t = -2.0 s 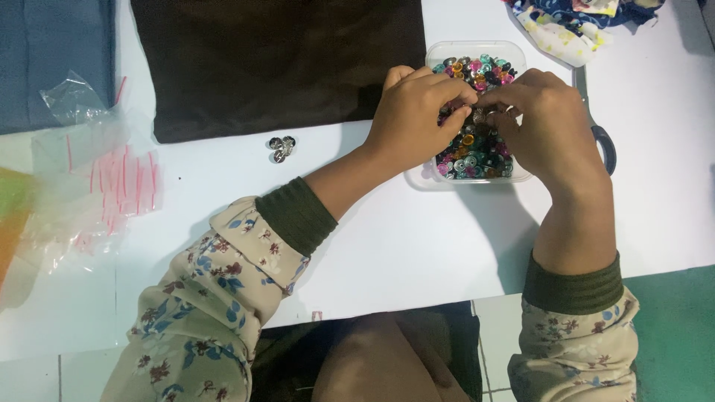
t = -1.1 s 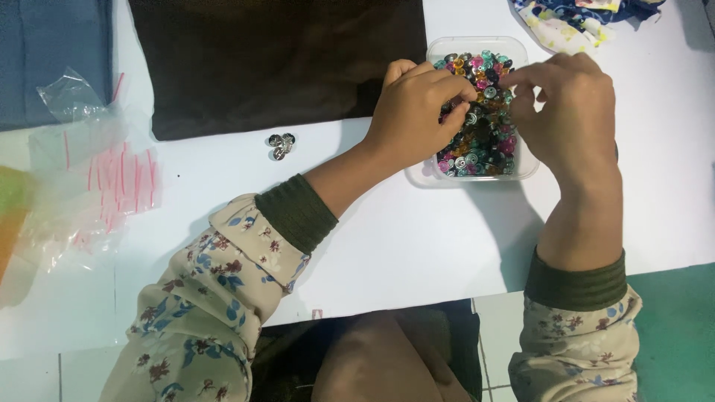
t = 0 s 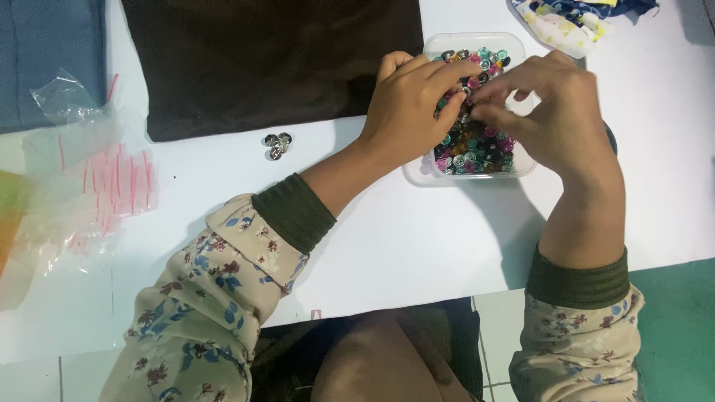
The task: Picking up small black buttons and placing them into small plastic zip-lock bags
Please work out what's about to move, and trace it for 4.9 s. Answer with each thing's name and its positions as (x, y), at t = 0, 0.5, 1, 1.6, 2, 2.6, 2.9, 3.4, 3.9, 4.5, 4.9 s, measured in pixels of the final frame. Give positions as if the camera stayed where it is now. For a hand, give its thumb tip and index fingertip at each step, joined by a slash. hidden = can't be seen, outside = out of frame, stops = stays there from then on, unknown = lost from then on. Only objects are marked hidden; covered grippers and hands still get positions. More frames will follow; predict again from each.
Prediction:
left hand: (456, 87)/(476, 73) (456, 99)/(466, 98) (456, 88)/(472, 75) (460, 92)/(478, 77) (458, 92)/(476, 76) (466, 88)/(476, 76) (454, 93)/(463, 87) (287, 123)/(286, 121) (269, 159)/(270, 155) (254, 124)/(252, 113) (409, 100)/(417, 93)
right hand: (471, 112)/(476, 100) (509, 90)/(485, 72) (468, 161)/(457, 147) (471, 156)/(459, 143) (467, 155)/(461, 152) (479, 104)/(487, 94) (468, 94)/(480, 87) (321, 132)/(318, 131) (290, 145)/(281, 135) (407, 46)/(398, 34) (512, 40)/(500, 31)

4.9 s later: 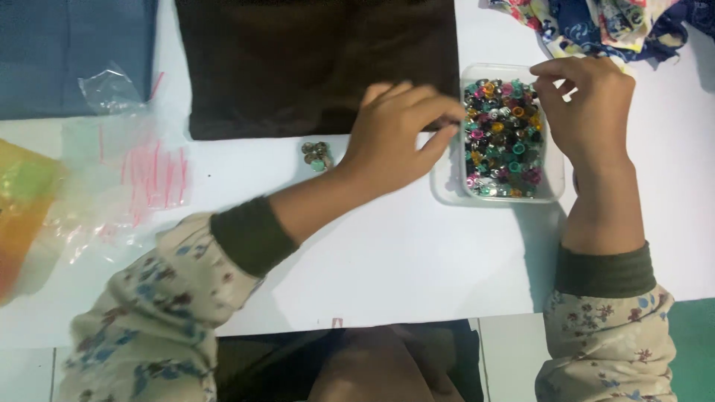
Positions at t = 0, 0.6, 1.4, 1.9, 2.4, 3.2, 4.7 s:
left hand: (451, 128)/(461, 122) (478, 100)/(495, 92) (488, 120)/(492, 119) (491, 112)/(494, 102) (462, 124)/(474, 137) (490, 124)/(493, 129) (308, 190)/(304, 187)
right hand: (544, 79)/(534, 70) (527, 93)/(518, 88) (532, 99)/(529, 93) (517, 105)/(521, 86) (511, 157)/(494, 123) (521, 118)/(516, 95) (336, 171)/(338, 167)

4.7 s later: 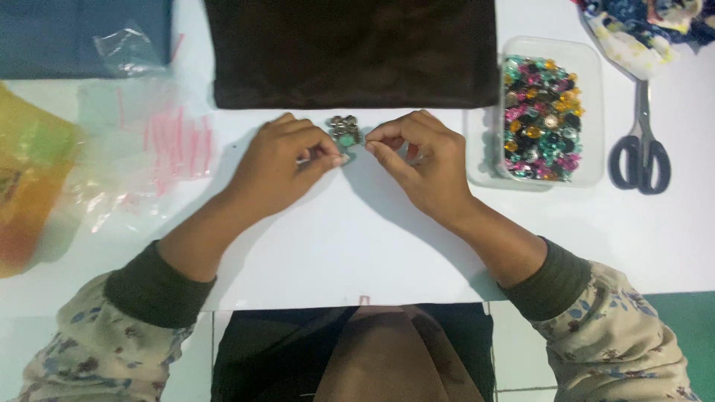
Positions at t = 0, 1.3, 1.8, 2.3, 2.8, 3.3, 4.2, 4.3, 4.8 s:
small clear zip-lock bag: hidden hidden (161, 99) (167, 102) (270, 88) (282, 110) (285, 115) (284, 115) (278, 119)
left hand: (337, 163)/(333, 160) (105, 133)/(113, 85) (151, 127)/(148, 91) (145, 102)/(145, 95) (249, 61)/(248, 61) (290, 112)/(271, 119) (305, 132)/(290, 101) (304, 128)/(289, 89) (310, 132)/(295, 94)
right hand: (369, 143)/(372, 139) (136, 151)/(122, 156) (209, 86)/(198, 105) (202, 100)/(211, 107) (299, 83)/(296, 63) (280, 107)/(275, 108) (306, 106)/(292, 93) (327, 93)/(314, 82) (334, 121)/(329, 116)

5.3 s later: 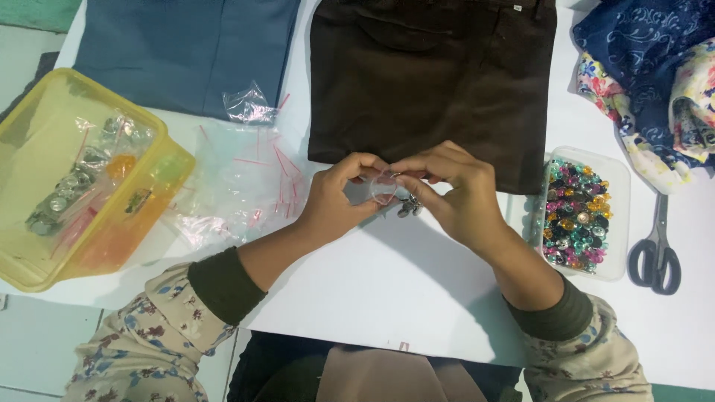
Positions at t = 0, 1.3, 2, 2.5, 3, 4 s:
small black button: hidden (419, 201) (419, 201) (419, 201) (419, 194) (417, 182)
small black button: hidden (409, 196) (405, 194) (410, 180) (396, 177) hidden
right hand: (396, 179)/(393, 170) (403, 178)/(402, 169) (414, 196)/(411, 191) (419, 185)/(414, 176) (401, 181)/(402, 173) (422, 187)/(423, 178)

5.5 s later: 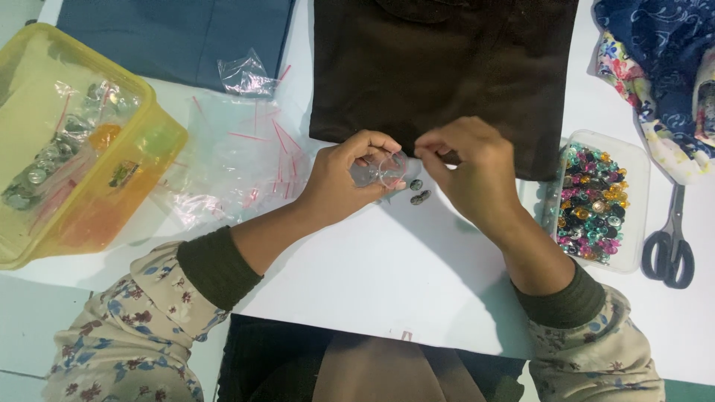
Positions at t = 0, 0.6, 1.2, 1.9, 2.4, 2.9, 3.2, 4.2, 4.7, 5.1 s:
small black button: (417, 200) (417, 200) (417, 200) (417, 200) (417, 200) (417, 200) (417, 200) (419, 161) hidden hidden
small black button: (425, 195) (425, 195) (425, 195) (425, 195) (427, 190) (405, 162) hidden hidden hidden hidden
small black button: (416, 185) (416, 185) (414, 170) hidden hidden hidden hidden hidden hidden hidden
right hand: (419, 152)/(419, 145) (417, 151)/(415, 145) (422, 171)/(418, 164) (435, 184)/(430, 179) (435, 189)/(433, 185) (410, 162)/(407, 158) (422, 168)/(417, 161) (422, 172)/(416, 161) (391, 197)/(389, 187) (415, 176)/(408, 169)

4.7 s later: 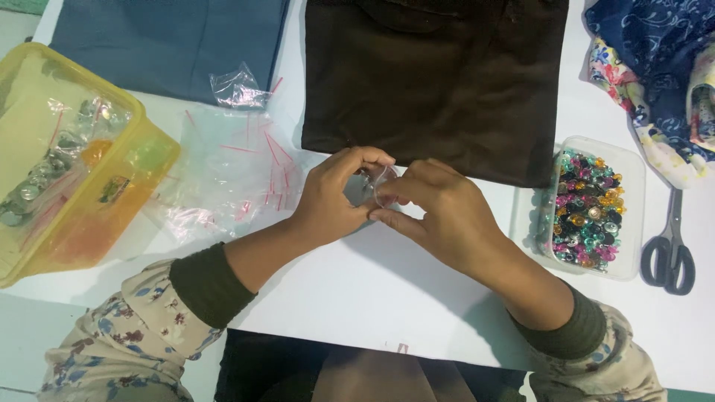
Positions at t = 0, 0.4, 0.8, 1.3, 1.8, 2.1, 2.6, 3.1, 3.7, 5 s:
small clear zip-lock bag: (379, 188) (386, 178) (391, 186) (391, 181) (330, 194) (188, 231) (3, 208) hidden hidden hidden
left hand: (392, 197)/(391, 164) (396, 193)/(386, 149) (391, 181)/(387, 171) (392, 189)/(386, 171) (344, 201)/(331, 176) (187, 246)/(167, 232) outside (12, 209)/outside (165, 149)/(180, 158) (562, 204)/(572, 188)
right hand: (382, 209)/(379, 199) (405, 188)/(398, 181) (405, 180)/(406, 163) (401, 169)/(402, 154) (345, 172)/(346, 158) (209, 222)/(200, 203) (39, 186)/(1, 206) (66, 203)/(70, 215) (302, 151)/(282, 156) (596, 220)/(596, 179)

